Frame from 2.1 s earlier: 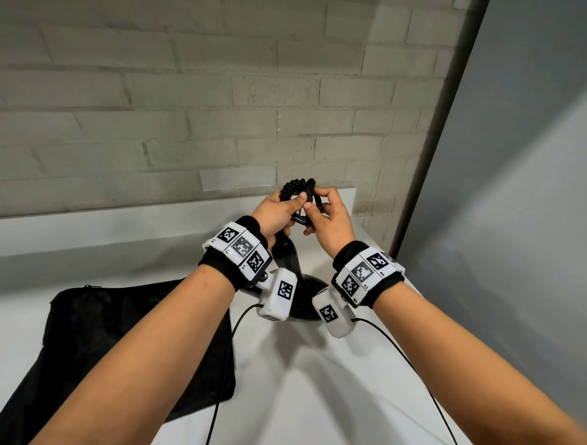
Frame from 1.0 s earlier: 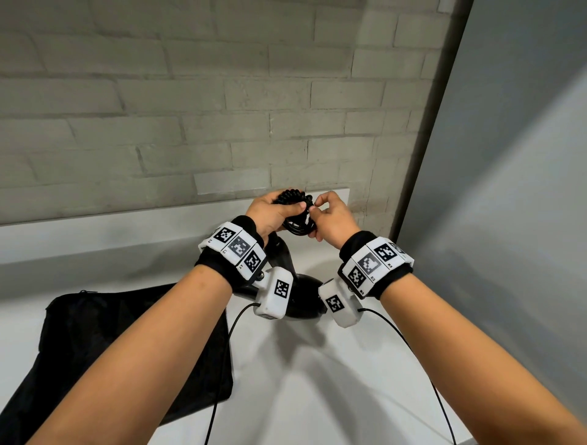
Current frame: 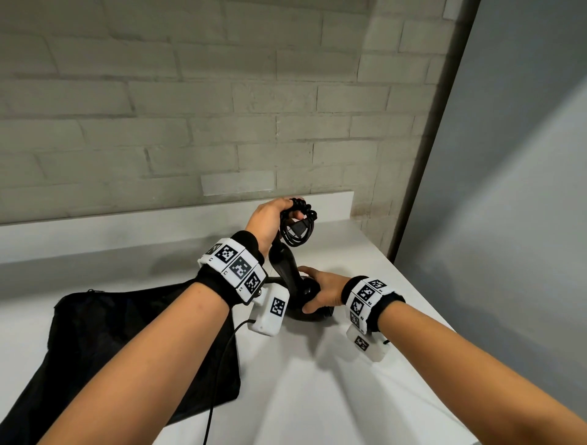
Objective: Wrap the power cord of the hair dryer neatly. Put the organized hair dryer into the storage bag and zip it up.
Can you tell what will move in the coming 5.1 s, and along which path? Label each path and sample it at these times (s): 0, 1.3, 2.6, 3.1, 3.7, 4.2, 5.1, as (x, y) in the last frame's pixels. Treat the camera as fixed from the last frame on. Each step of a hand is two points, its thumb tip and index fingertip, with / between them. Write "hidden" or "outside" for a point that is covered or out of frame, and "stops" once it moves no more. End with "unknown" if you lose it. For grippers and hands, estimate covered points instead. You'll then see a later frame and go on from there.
black hair dryer with cord: (293, 280) (350, 288) (346, 273) stops
black zippered storage bag: (117, 347) (117, 347) (144, 354) (156, 331) (208, 285) (248, 244) (255, 271)
left hand: (287, 200)/(303, 202) (290, 297)/(284, 288) (128, 329)/(130, 286) (140, 282)/(149, 276) (186, 224)/(206, 258) (203, 262)/(225, 254) (219, 304)/(234, 295)
right hand: (303, 314)/(299, 268) (378, 314)/(363, 266) (206, 310)/(188, 281) (215, 282)/(213, 282) (257, 244)/(242, 237) (306, 231)/(300, 217) (294, 236)/(308, 231)

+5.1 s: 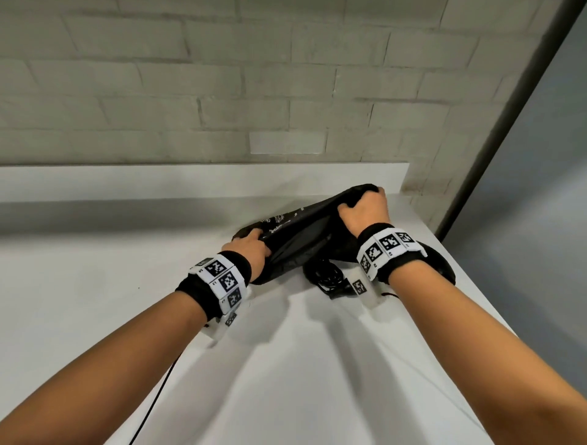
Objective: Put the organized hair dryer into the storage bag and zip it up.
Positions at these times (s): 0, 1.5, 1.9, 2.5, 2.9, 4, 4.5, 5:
black hair dryer with cord: (431, 261) (431, 261) (431, 261) (421, 259) (425, 257) (446, 195) (361, 174) (354, 204)
black zippered storage bag: (305, 234) (283, 231) (282, 231) (297, 238) (316, 245) (323, 242) (338, 270) (332, 262)
left hand: (261, 262)/(275, 256) (244, 253)/(234, 216) (242, 233)/(223, 221) (264, 244)/(247, 213) (281, 252)/(267, 226) (283, 250)/(281, 236) (300, 251)/(322, 250) (308, 241)/(308, 233)
right hand: (343, 204)/(359, 199) (330, 230)/(321, 209) (348, 263)/(354, 263) (344, 289)/(383, 277) (367, 292)/(393, 276) (412, 257)/(418, 239) (379, 256)/(367, 246) (400, 267)/(382, 262)

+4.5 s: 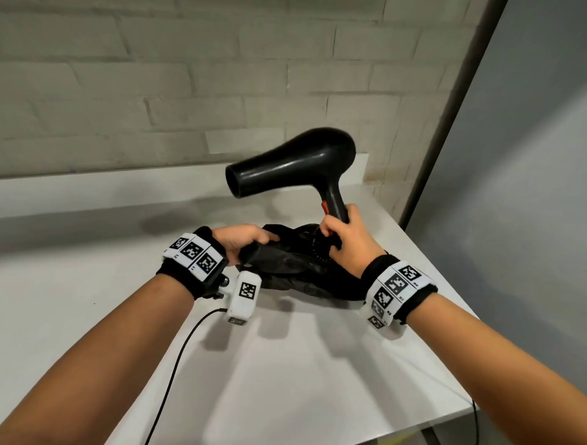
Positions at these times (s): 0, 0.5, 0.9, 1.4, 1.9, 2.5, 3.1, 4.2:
black hair dryer with cord: (312, 167) (310, 197) (302, 196) (299, 200) (286, 208) (281, 206) (315, 230) (304, 213)
black zippered storage bag: (298, 264) (290, 257) (290, 259) (288, 263) (283, 254) (291, 246) (293, 244) (274, 236)
left hand: (262, 248)/(283, 245) (265, 238)/(268, 230) (268, 244)/(271, 230) (251, 253)/(267, 225) (245, 219)/(270, 199) (244, 184)/(249, 173) (286, 234)/(292, 165) (251, 223)/(241, 175)
right hand: (338, 246)/(326, 237) (360, 255)/(343, 252) (353, 254)/(320, 228) (334, 251)/(331, 227) (333, 250)/(321, 220) (347, 242)/(321, 218) (345, 247)/(322, 219) (379, 243)/(366, 245)

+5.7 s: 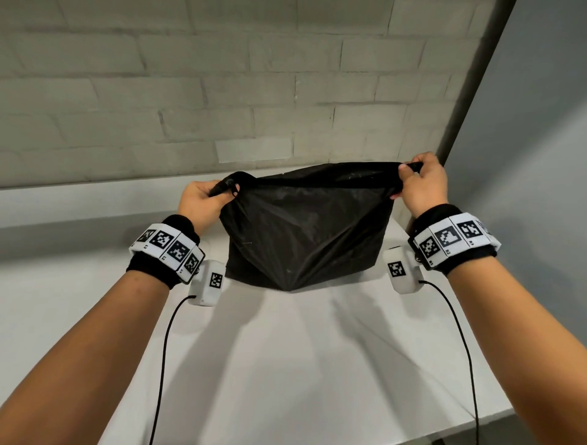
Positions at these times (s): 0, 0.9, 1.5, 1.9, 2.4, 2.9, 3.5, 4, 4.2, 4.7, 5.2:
black zippered storage bag: (307, 225) (302, 234) (273, 247) (265, 250) (284, 240) (289, 242) (289, 242) (294, 227) (296, 223) (301, 213) (301, 216)
left hand: (236, 189)/(242, 198) (250, 178)/(255, 176) (264, 184)/(273, 183) (267, 187)/(266, 197) (256, 183)/(265, 186) (241, 174)/(244, 166) (212, 194)/(213, 188) (224, 198)/(233, 195) (235, 194)/(238, 188) (251, 191)/(249, 176) (258, 199)/(251, 184)
right hand: (404, 164)/(407, 162) (411, 208)/(412, 204) (270, 182)/(276, 183) (269, 176)/(272, 179) (349, 210)/(348, 222) (389, 221)/(384, 226) (373, 190)/(354, 193) (348, 182)/(339, 174) (344, 188)/(339, 175) (342, 191)/(340, 175) (341, 202)/(337, 190)

